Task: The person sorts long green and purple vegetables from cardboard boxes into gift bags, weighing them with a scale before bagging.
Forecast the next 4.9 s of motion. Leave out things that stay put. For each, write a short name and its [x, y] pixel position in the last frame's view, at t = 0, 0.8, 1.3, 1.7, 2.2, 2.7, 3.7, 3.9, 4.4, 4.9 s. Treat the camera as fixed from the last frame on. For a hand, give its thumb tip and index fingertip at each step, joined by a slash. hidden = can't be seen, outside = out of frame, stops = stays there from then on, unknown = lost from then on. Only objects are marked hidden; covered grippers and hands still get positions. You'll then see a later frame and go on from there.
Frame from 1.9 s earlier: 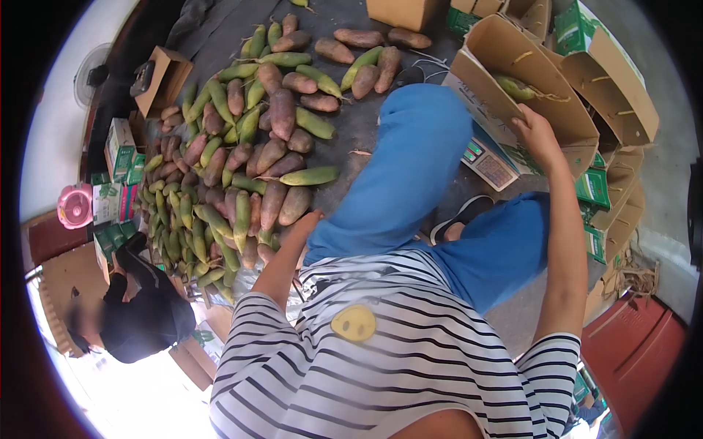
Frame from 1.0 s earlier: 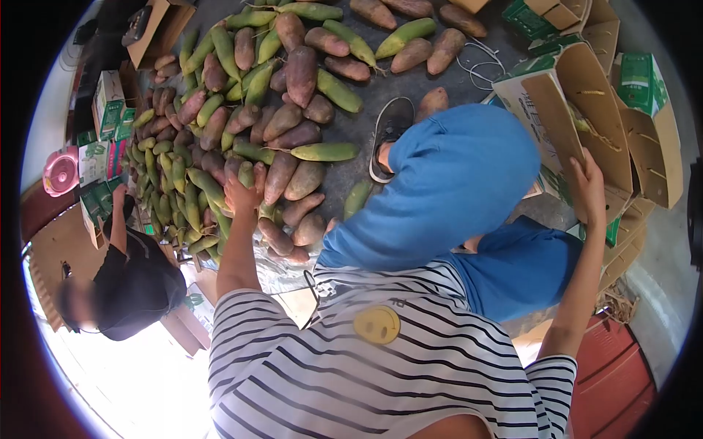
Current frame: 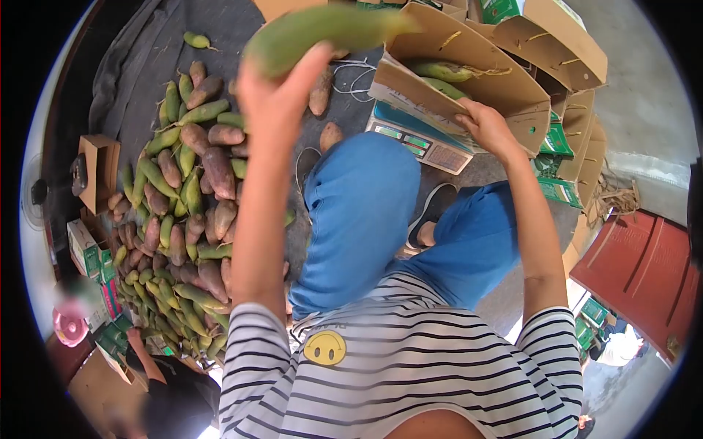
green and brown cardboard gift box: [461, 79] [428, 95] [426, 84] [462, 79] [482, 85] [480, 82] [477, 70] [485, 77] [507, 99] [507, 95]
long green radish: [324, 35] [452, 75] stops
long green radish: [269, 225] [269, 225] [279, 228] [274, 204] [422, 48] [433, 72] stops
purple radish: [331, 137] [331, 137] [331, 137] [331, 137] [331, 137] [331, 137] [318, 119] [310, 57] [532, 57] hidden
left hand: [328, 52]/[293, 21] [264, 243]/[255, 230] [274, 247]/[259, 236] [271, 215]/[268, 223] [349, 51]/[337, 41] [321, 156]/[307, 147] [326, 114]/[307, 109] [321, 58]/[286, 48] [550, 76]/[553, 13] [449, 115]/[459, 98]
right hand: [459, 118]/[456, 107] [457, 116]/[455, 102] [458, 114]/[458, 100] [459, 115]/[457, 103] [459, 117]/[460, 109] [460, 116]/[462, 110] [461, 117]/[460, 108] [460, 119]/[465, 113] [466, 118]/[474, 107] [493, 96]/[493, 91]

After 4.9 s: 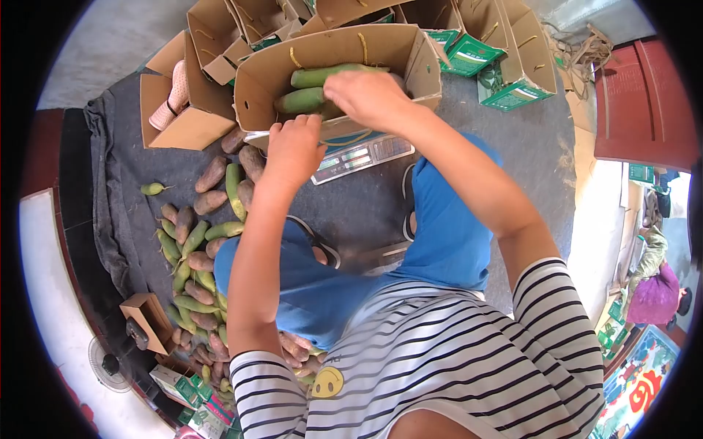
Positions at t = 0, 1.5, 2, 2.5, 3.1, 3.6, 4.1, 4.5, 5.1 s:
green and brown cardboard gift box: [338, 86] [543, 278] [566, 283] stops
green and brown cardboard gift box: [518, 64] [518, 64] [518, 64] [526, 59] [526, 163] [437, 87] [299, 105] [242, 179] [200, 251]
left hand: [318, 142]/[315, 121] [500, 174]/[503, 163] [339, 185]/[337, 169] [340, 185]/[335, 168] [347, 184]/[340, 169] [347, 185]/[339, 173] [353, 182]/[352, 164] [300, 152]/[250, 127] [296, 322]/[275, 320]
right hand: [331, 97]/[333, 90] [539, 305]/[537, 314] [573, 209]/[576, 199] [521, 99]/[523, 98] [511, 175]/[518, 170] [488, 142]/[485, 129] [339, 114]/[330, 102] [254, 184]/[241, 161] [246, 292]/[229, 293]

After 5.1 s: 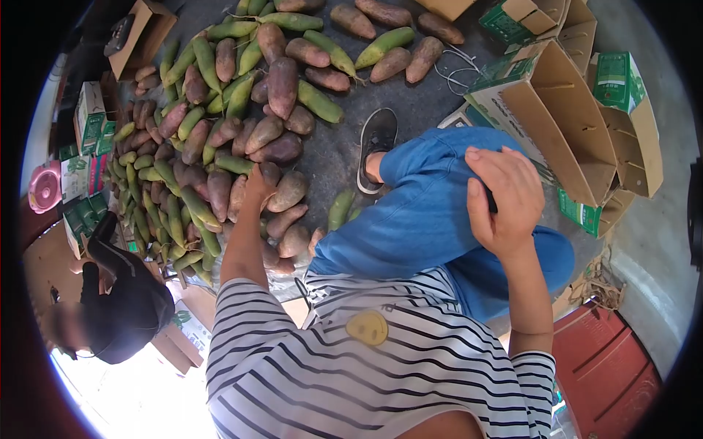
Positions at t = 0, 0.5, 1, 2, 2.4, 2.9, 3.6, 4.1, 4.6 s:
green and brown cardboard gift box: [544, 119] [543, 113] [572, 125] [583, 145] [570, 136] [542, 128] [550, 123] [571, 137] [574, 142]
purple radish: [267, 179] [272, 172] [289, 159] [619, 140] hidden hidden hidden hidden hidden
brownish purple radish: [288, 191] [288, 191] [288, 191] hidden hidden [292, 190] [285, 198] [356, 91] [564, 115]
left hand: [274, 186]/[257, 163] [280, 185]/[262, 160] [288, 186]/[284, 155] [575, 131]/[589, 92] [558, 121]/[562, 90] [305, 209]/[285, 180] [303, 203]/[299, 171] [378, 103]/[342, 71] [575, 134]/[572, 88]
right hand: [474, 177]/[472, 158] [569, 137]/[579, 121] [552, 147]/[559, 140] [556, 163]/[559, 156] [552, 160]/[558, 150] [547, 157]/[552, 147] [549, 157]/[553, 148] [550, 158]/[555, 149] [549, 158]/[556, 153]

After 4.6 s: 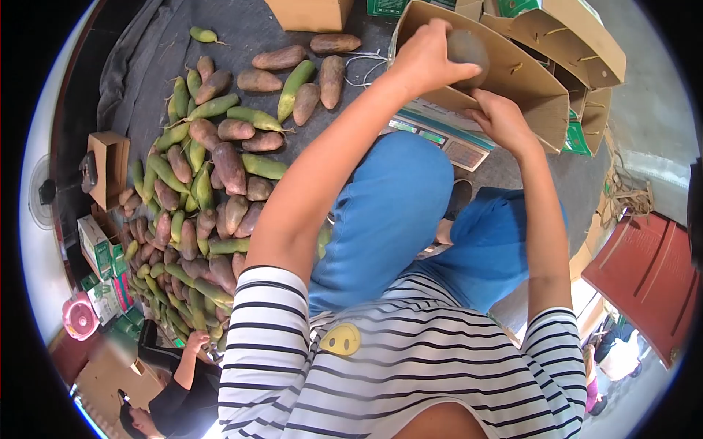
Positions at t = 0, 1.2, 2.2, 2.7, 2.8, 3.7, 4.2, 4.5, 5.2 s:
green and brown cardboard gift box: [483, 79] [442, 82] [467, 67] [488, 79] [491, 80] [444, 89] stops
large purple radish: [228, 167] [228, 167] [248, 161] [452, 14] [475, 47] hidden hidden hidden hidden
long green radish: [327, 248] [327, 248] [327, 248] [327, 248] [327, 248] [327, 248] [311, 237] [273, 140] [245, 143]
slender purple radish: [285, 274] [285, 274] [285, 274] [285, 274] [285, 274] [285, 274] [285, 274] [285, 274] [276, 230]
left hand: [474, 71]/[445, 26] [238, 199]/[215, 196] [246, 165]/[256, 164] [446, 40]/[428, 8] [464, 54]/[445, 7] [314, 273]/[302, 258] [321, 240]/[304, 227] [277, 186]/[259, 174] [285, 231]/[275, 220]

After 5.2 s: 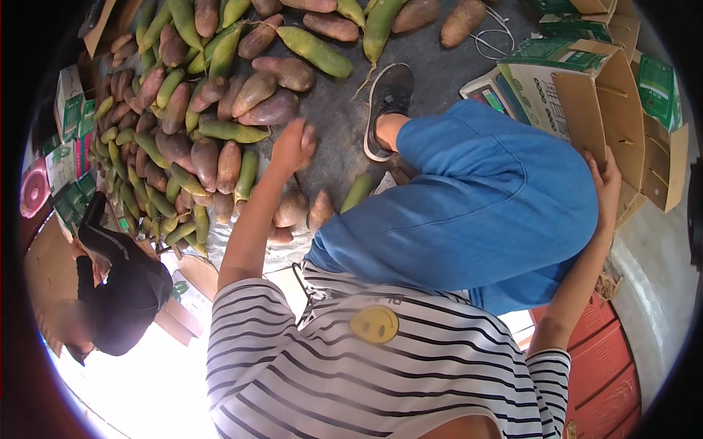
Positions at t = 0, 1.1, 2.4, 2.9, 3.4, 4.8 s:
slender purple radish: [305, 137] [389, 57] stops
large purple radish: [290, 209] [290, 209] [343, 51] stops
purple radish: hidden hidden [324, 127] [440, 19] stops
dark purple radish: [205, 162] [205, 162] [205, 162] [205, 162] [204, 155] outside
left hand: [313, 141]/[306, 123] [328, 108]/[305, 66] [333, 131]/[316, 110] [416, 32]/[391, 9] [218, 161]/[191, 139] [218, 119]/[191, 121]

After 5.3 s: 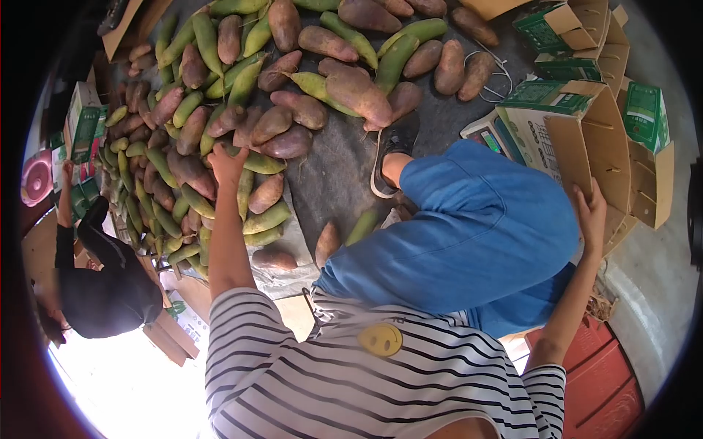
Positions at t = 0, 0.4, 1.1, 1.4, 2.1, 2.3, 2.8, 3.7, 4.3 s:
long green radish: [258, 162] [277, 135] [335, 26] [335, 26] [335, 26] [335, 26] [335, 26] hidden hidden
reddish purple radish: [266, 193] [266, 193] [274, 188] [278, 190] [361, 49] [365, 45] stops
long green radish: [244, 192] [244, 192] [244, 192] [244, 192] [244, 192] [244, 192] [244, 198] [279, 93] [279, 93]
long green radish: [267, 218] [267, 218] [267, 218] [267, 218] [267, 218] [267, 218] [267, 218] [263, 219] [299, 84]
left hand: [248, 148]/[224, 143] [270, 133]/[246, 119] [278, 202]/[267, 179] [285, 202]/[274, 184] [296, 111]/[284, 114] [259, 169]/[242, 160] [264, 185]/[256, 172] [282, 218]/[275, 202] [277, 96]/[255, 87]

